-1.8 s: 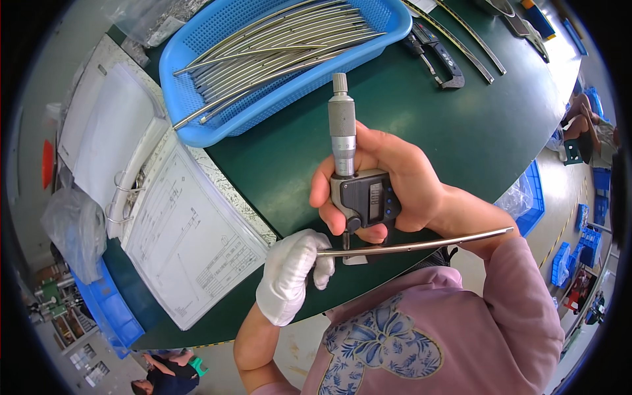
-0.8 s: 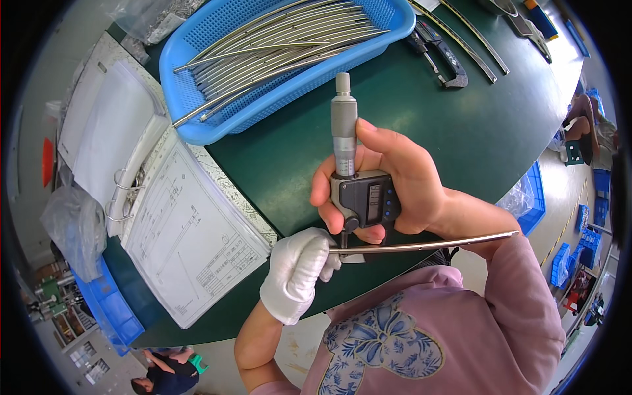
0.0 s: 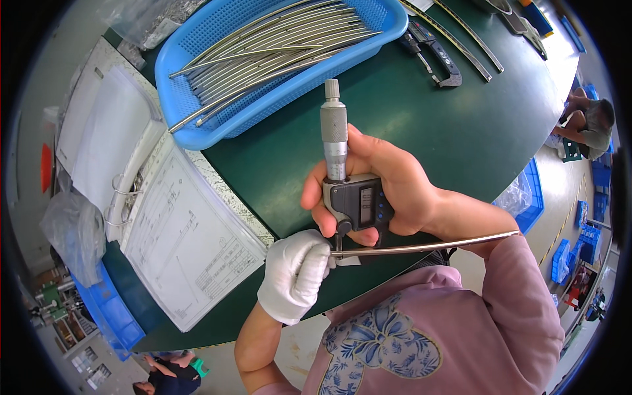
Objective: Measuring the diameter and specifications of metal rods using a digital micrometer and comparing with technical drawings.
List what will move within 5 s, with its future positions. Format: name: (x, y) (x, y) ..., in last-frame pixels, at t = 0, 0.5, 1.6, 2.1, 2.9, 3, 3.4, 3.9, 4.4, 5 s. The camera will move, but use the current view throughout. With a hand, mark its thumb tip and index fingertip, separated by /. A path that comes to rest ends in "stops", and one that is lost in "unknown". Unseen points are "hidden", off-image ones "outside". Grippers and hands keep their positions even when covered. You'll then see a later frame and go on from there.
grey digital micrometer: (348, 194) (347, 194) (349, 193) (340, 199) (336, 203) (334, 202) (332, 209) (327, 208) (364, 164) (374, 167)
steel rod: (427, 247) (428, 246) (430, 246) (434, 242) (217, 99) (225, 107) (248, 93) stops
steel rod: hidden hidden hidden hidden (254, 30) (254, 30) (254, 30) (261, 15) (171, 210) (244, 249)
left hand: (325, 247)/(326, 259) (327, 245)/(329, 254) (333, 247)/(331, 249) (344, 253)/(330, 260) (116, 168)/(132, 170) (126, 146)/(144, 154) (197, 56)/(192, 66) (215, 36)/(210, 36) (167, 203)/(190, 204) (271, 246)/(265, 253)
right hand: (352, 118)/(310, 206) (348, 125)/(311, 210) (346, 124)/(317, 210) (340, 135)/(309, 211) (330, 151)/(307, 215) (328, 152)/(305, 216) (323, 160)/(308, 222) (316, 160)/(301, 224) (376, 95)/(330, 168) (374, 106)/(342, 168)

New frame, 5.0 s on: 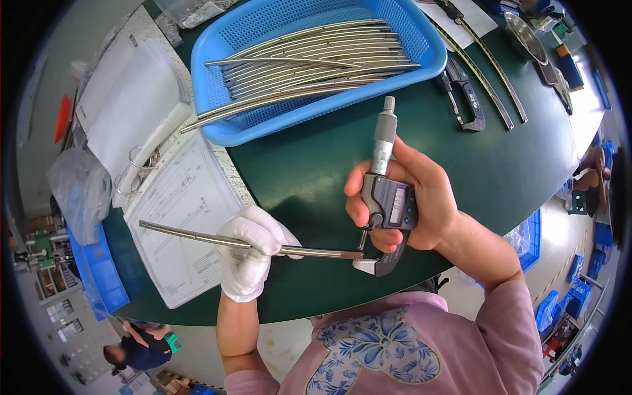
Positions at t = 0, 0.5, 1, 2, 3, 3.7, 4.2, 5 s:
steel rod: (249, 245) (251, 247) (250, 246) (255, 240) (264, 242) (282, 242) (290, 243) (305, 244)
left hand: (275, 248)/(267, 253) (282, 250)/(272, 254) (280, 251)/(269, 256) (246, 240)/(271, 251) (247, 230)/(285, 246) (280, 231)/(313, 248) (251, 219)/(292, 247) (255, 219)/(308, 244)
right hand: (396, 136)/(354, 190) (393, 135)/(347, 200) (397, 133)/(349, 200) (393, 137)/(350, 204) (397, 134)/(341, 207) (397, 136)/(349, 204) stops

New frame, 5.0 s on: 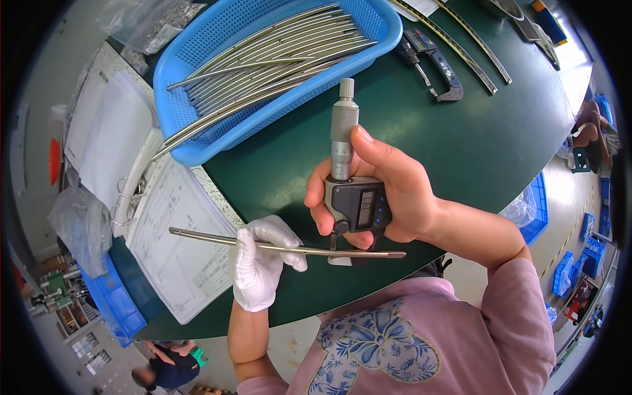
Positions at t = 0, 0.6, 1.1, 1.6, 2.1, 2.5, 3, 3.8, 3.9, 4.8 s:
steel rod: (286, 249) (302, 251) (311, 252) (319, 254) (339, 254) (343, 253) (346, 254) (349, 255) (349, 255) (358, 258)
left hand: (233, 232)/(290, 249) (260, 230)/(316, 247) (251, 232)/(312, 248) (234, 232)/(303, 251) (252, 230)/(314, 248) (227, 223)/(281, 249) (224, 228)/(281, 251) (234, 223)/(285, 252) (231, 226)/(284, 250) (245, 231)/(300, 253)
right hand: (357, 123)/(319, 206) (363, 120)/(313, 197) (360, 124)/(313, 199) (358, 122)/(318, 201) (366, 118)/(315, 198) (358, 120)/(319, 200) (363, 117)/(315, 193) (363, 117)/(320, 200) (360, 120)/(322, 201) (365, 119)/(315, 201)

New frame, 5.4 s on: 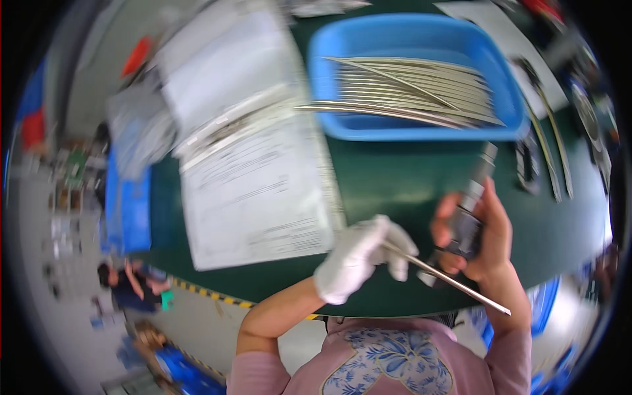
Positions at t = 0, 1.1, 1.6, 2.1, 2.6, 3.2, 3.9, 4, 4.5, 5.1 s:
grey digital micrometer: (466, 223) (491, 209) (487, 196) (489, 194) (473, 220) (452, 231) stops
steel rod: (444, 276) (454, 272) (446, 269) (445, 270) (436, 274) (450, 287) (448, 289) (448, 288) (454, 292) (454, 293)
left hand: (376, 214)/(408, 251) (422, 211)/(447, 251) (426, 215)/(446, 246) (414, 205)/(447, 249) (390, 218)/(414, 248) (380, 234)/(405, 263) (372, 229)/(400, 262) (370, 227)/(400, 261) (376, 234)/(404, 265) (378, 238)/(396, 265)
right hand: (491, 176)/(447, 211) (512, 167)/(476, 198) (507, 170)/(480, 201) (509, 168)/(479, 202) (500, 171)/(458, 212) (481, 183)/(433, 223) (479, 179)/(430, 227) (479, 179)/(427, 227) (470, 183)/(425, 227) (476, 180)/(424, 228)

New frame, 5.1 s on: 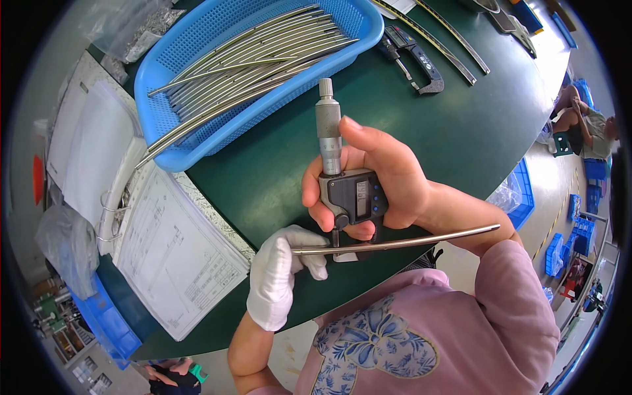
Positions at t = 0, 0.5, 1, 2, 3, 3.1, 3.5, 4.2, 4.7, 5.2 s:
grey digital micrometer: (344, 187) (343, 192) (344, 192) (341, 197) (337, 198) (336, 198) (337, 199) (339, 203) (347, 204) (359, 170)
steel rod: (397, 244) (406, 245) (410, 245) (414, 247) (420, 245) (421, 245) (423, 246) (424, 248) (435, 247) (424, 260)
left hand: (274, 238)/(318, 249) (298, 242)/(321, 252) (305, 243)/(321, 254) (313, 247)/(318, 261) (317, 247)/(318, 254) (319, 248)/(321, 255) (323, 250)/(321, 256) (323, 252)/(324, 252) (359, 256)/(357, 242) (364, 255)/(352, 248)
right hand: (344, 117)/(311, 203) (346, 122)/(306, 203) (341, 123)/(314, 207) (342, 124)/(305, 210) (338, 131)/(303, 209) (337, 131)/(304, 210) (335, 132)/(302, 212) (332, 134)/(309, 219) (352, 132)/(322, 216) (369, 100)/(332, 159)

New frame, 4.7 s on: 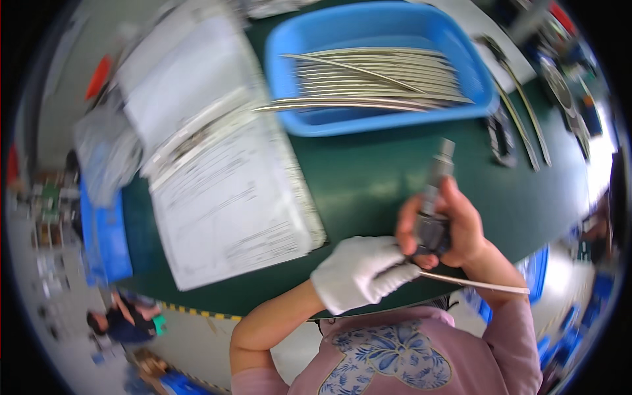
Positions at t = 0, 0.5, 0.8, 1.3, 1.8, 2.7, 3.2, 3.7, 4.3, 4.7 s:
grey digital micrometer: (432, 223) (444, 201) (435, 194) (394, 193) (393, 167) (422, 162) stops
steel rod: (472, 283) (465, 289) (463, 281) (456, 268) (455, 271) (429, 232) (322, 94) (361, 95) (385, 87) (398, 92)
left hand: (412, 272)/(412, 261) (419, 272)/(406, 265) (435, 259)/(435, 261) (401, 230)/(418, 240) (387, 221)/(411, 232) (339, 197)/(367, 206) (218, 129)/(243, 126) (291, 112)/(275, 112) (329, 91)/(333, 79) (346, 106)/(346, 83)
right hand: (451, 171)/(403, 227) (468, 153)/(422, 185) (457, 158)/(420, 172) (390, 210)/(404, 193) (392, 183)/(405, 161) (428, 174)/(427, 131) (425, 195)/(416, 180) (412, 240)/(401, 228) (400, 249)/(396, 235) (399, 251)/(395, 236)

